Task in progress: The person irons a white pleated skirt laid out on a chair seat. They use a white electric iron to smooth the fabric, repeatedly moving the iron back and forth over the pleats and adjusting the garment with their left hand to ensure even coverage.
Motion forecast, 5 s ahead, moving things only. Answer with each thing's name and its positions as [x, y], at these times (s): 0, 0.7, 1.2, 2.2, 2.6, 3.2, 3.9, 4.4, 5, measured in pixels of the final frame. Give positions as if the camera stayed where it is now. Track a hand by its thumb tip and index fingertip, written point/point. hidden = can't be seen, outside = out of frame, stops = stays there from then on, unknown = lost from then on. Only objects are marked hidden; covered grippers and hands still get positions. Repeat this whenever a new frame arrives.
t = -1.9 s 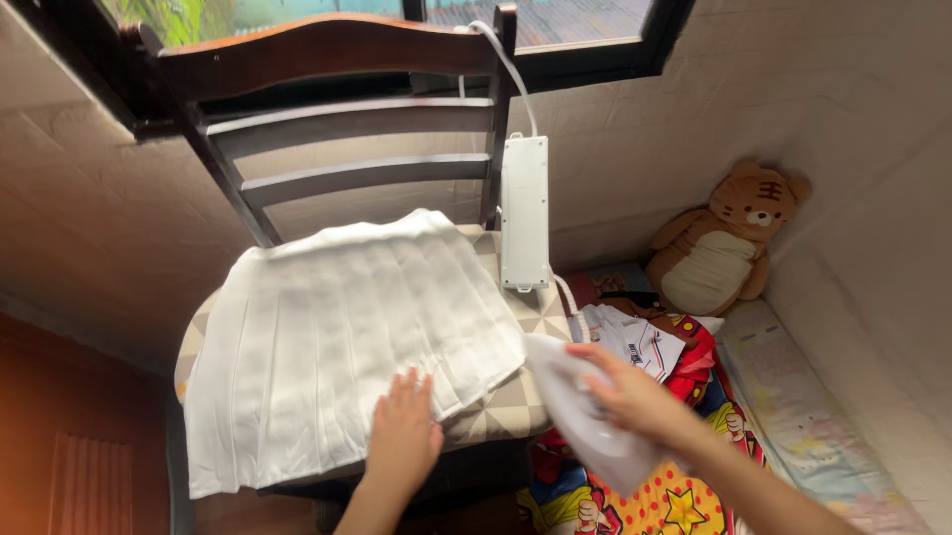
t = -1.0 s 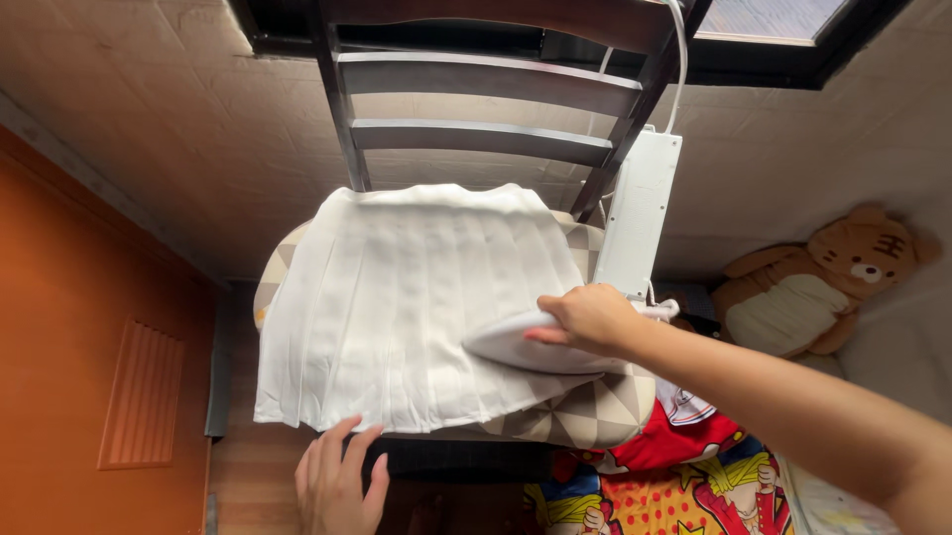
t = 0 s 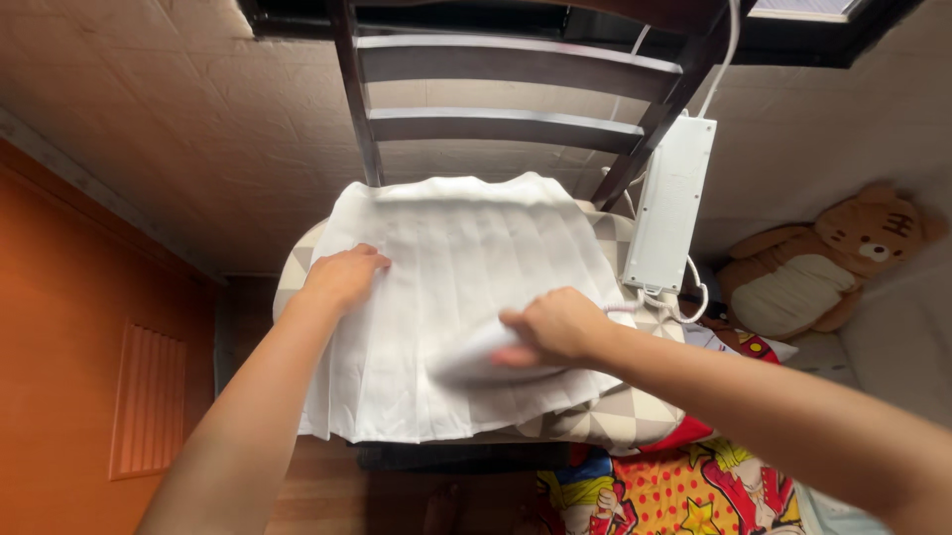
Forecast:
white electric iron: [503, 354] [529, 374] [650, 351] [534, 377] [705, 412] [748, 488] [657, 379] [525, 296] [335, 275]
white pleated skirt: [454, 300] [454, 300] [454, 300] [454, 300] [470, 319] [488, 289] [466, 275] [437, 268] [411, 318]
left hand: [354, 279]/[386, 266] [397, 291]/[405, 251] [481, 477]/[477, 444] [407, 458]/[408, 461] [482, 201]/[454, 190] [494, 194]/[466, 186] [493, 156]/[474, 151] [335, 389]/[296, 379] [331, 381]/[334, 384]
right hand: [495, 355]/[526, 329] [537, 393]/[550, 355] [652, 342]/[680, 336] [541, 390]/[558, 345] [733, 417]/[745, 406] [777, 515]/[789, 510] [687, 370]/[697, 388] [536, 311]/[566, 288] [294, 274]/[339, 243]

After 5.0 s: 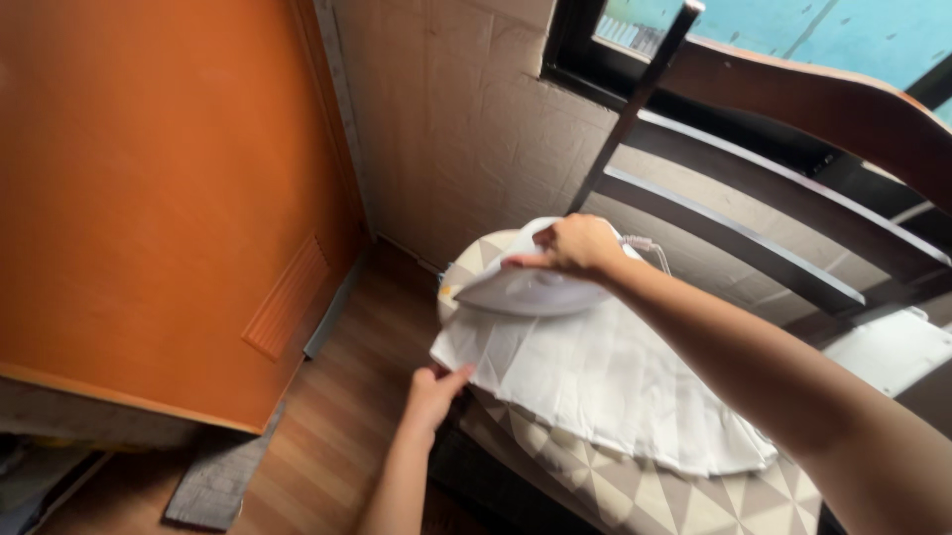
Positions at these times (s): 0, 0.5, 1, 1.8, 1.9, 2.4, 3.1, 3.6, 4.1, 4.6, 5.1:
white electric iron: [533, 285] [511, 302] [504, 318] [543, 298] [524, 335] [527, 324] [512, 359] [574, 289] [601, 297] [572, 329] [537, 382]
white pleated skirt: [595, 357] [586, 331] stops
left hand: [469, 366]/[465, 369] [450, 386]/[451, 382] [411, 367]/[415, 368] [505, 428]/[506, 403] [499, 438]/[500, 411] [430, 424]/[422, 409] [415, 429]/[408, 413] [544, 435]/[519, 411] [540, 449]/[545, 420] [470, 499]/[469, 479] [436, 489]/[436, 472]
right hand: [509, 269]/[545, 262] [496, 311]/[519, 282] [495, 331]/[518, 295] [535, 318]/[558, 283] [534, 344]/[540, 300] [533, 348]/[541, 304] [506, 364]/[540, 334] [565, 257]/[589, 258] [585, 287]/[628, 277] [558, 327]/[589, 306] [533, 386]/[562, 361]

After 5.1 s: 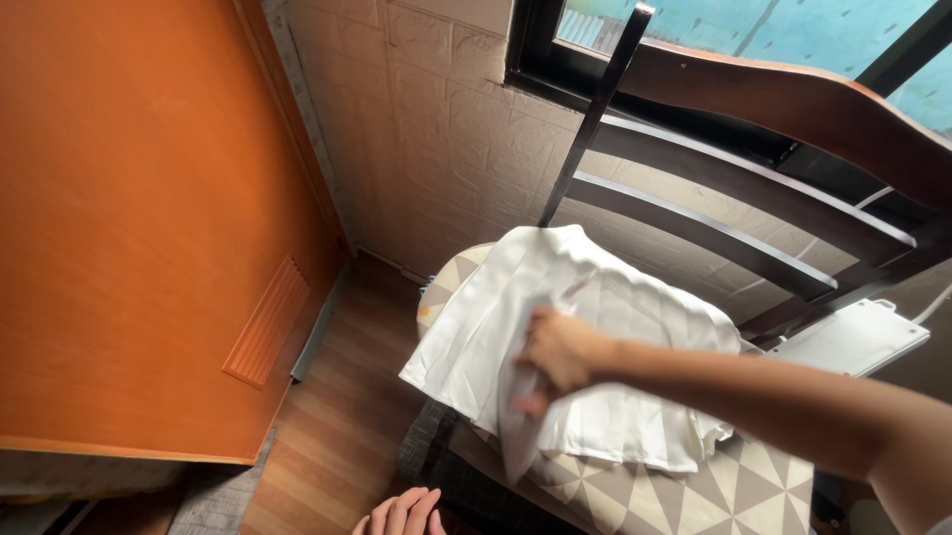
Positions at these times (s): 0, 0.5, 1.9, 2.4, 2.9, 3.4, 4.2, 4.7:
white electric iron: [527, 394] [521, 386] [527, 308] [524, 299] [566, 268] [500, 346] [481, 368] [496, 355]
white pleated skirt: [580, 334] [580, 334] [538, 325] [536, 316] stops
left hand: [432, 510]/[431, 492] [424, 506]/[424, 488] [425, 363]/[430, 374] [461, 397]/[438, 402] [484, 399]/[485, 390] [476, 447]/[476, 433] [400, 446]/[396, 436] [386, 459]/[382, 447]
right hand: [523, 399]/[551, 370] [519, 395]/[527, 352] [512, 291]/[548, 276] [523, 281]/[546, 259] [564, 239]/[603, 249] [490, 346]/[519, 320] [473, 381]/[498, 346] [491, 353]/[505, 321]

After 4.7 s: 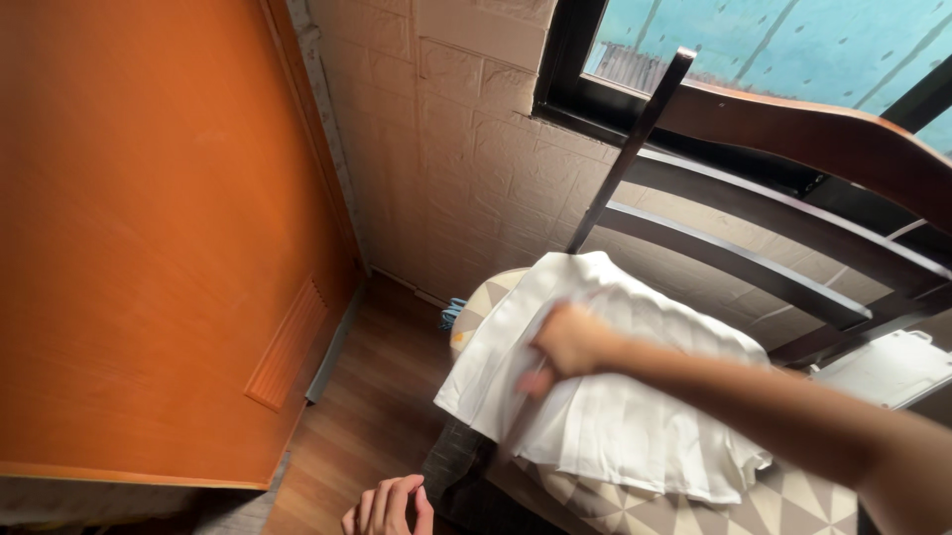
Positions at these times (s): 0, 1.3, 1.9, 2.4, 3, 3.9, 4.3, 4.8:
white electric iron: [533, 389] [557, 311] [495, 384] [504, 374] [543, 331] [677, 373] outside outside
left hand: [419, 492]/[415, 480] [473, 404]/[471, 422] [441, 448]/[431, 436] [410, 475]/[401, 466] [394, 498]/[384, 487] [500, 462]/[479, 411] outside/[626, 462] [541, 394]/[553, 366]
right hand: [528, 388]/[540, 354] [534, 273]/[562, 284] [481, 377]/[503, 339] [489, 380]/[521, 348] [508, 328]/[543, 307] [675, 353]/[693, 356] outside outside/[746, 528]

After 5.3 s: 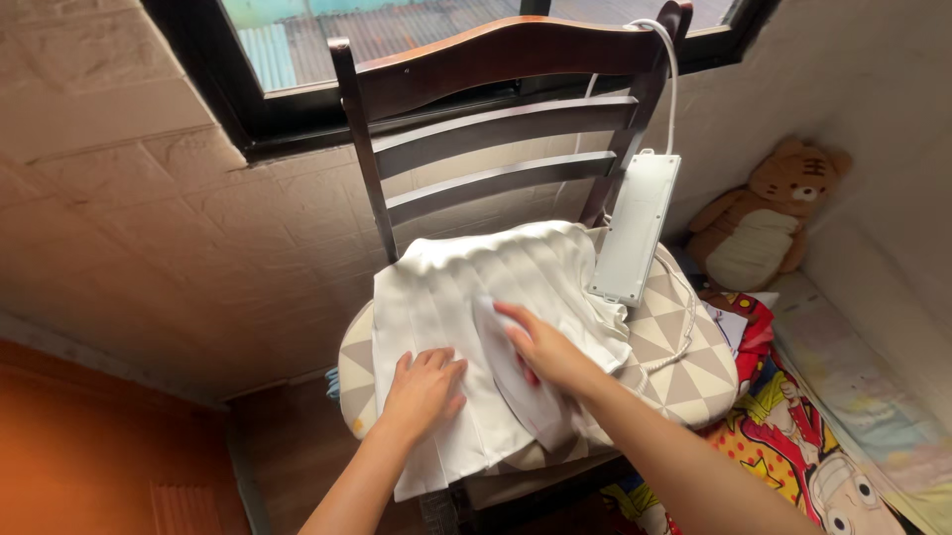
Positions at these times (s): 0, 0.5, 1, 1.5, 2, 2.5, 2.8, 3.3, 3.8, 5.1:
white electric iron: [524, 372] [507, 354] [517, 355] [537, 375] [620, 405] [631, 396] [606, 413] [560, 418] [447, 439] [421, 415]
white pleated skirt: [473, 339] [473, 339] [473, 339] [473, 339] [487, 333] [503, 323] [505, 319] [492, 304] stops
left hand: [458, 401]/[461, 365] [455, 392]/[460, 360] [454, 388]/[459, 358] [455, 371]/[455, 356] [450, 254]/[427, 259] [483, 206]/[472, 212] [508, 220]/[477, 213] [439, 431]/[446, 397] [409, 315]/[391, 316] [422, 293]/[415, 299]
right hand: [509, 331]/[494, 307] [509, 322]/[493, 300] [514, 325]/[498, 301] [529, 342]/[511, 319] [657, 431]/[643, 398] [673, 426]/[659, 391] [643, 448]/[630, 410] [583, 408]/[578, 364] [452, 417]/[453, 375] [424, 386]/[428, 355]

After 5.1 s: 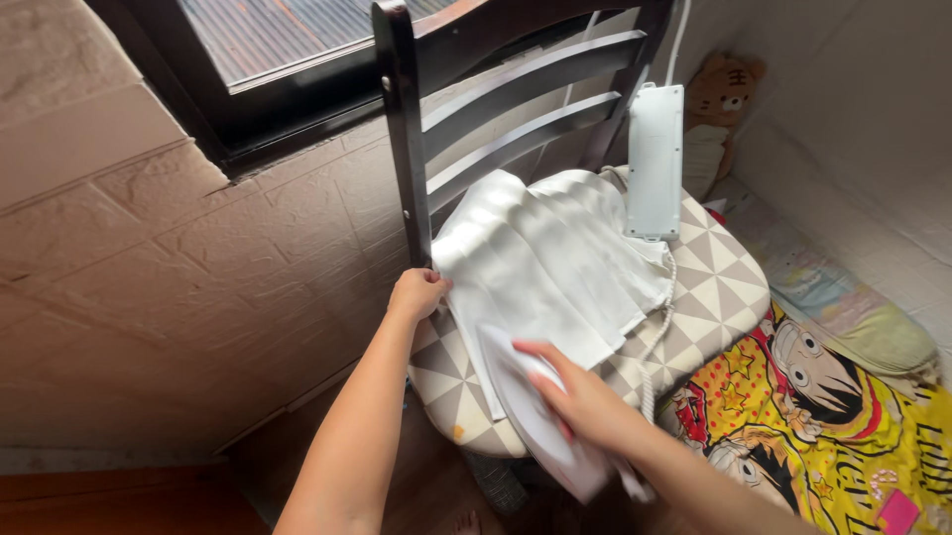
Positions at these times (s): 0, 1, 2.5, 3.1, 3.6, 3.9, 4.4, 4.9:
white electric iron: [538, 409] [651, 429] [522, 373] [558, 437] [576, 381] [552, 416] [656, 438] [752, 373]
left hand: [450, 283]/[441, 291] [456, 300]/[432, 286] [443, 400]/[415, 385] [441, 397]/[412, 382] [444, 396]/[413, 382] [437, 395]/[408, 379] [481, 389]/[425, 344] [574, 410]/[560, 367]
right hand: [535, 379]/[517, 346] [662, 397]/[633, 349] [513, 341]/[497, 315] [551, 407]/[529, 370] [574, 343]/[556, 311] [547, 380]/[527, 346] [668, 405]/[651, 362] [776, 340]/[741, 302]

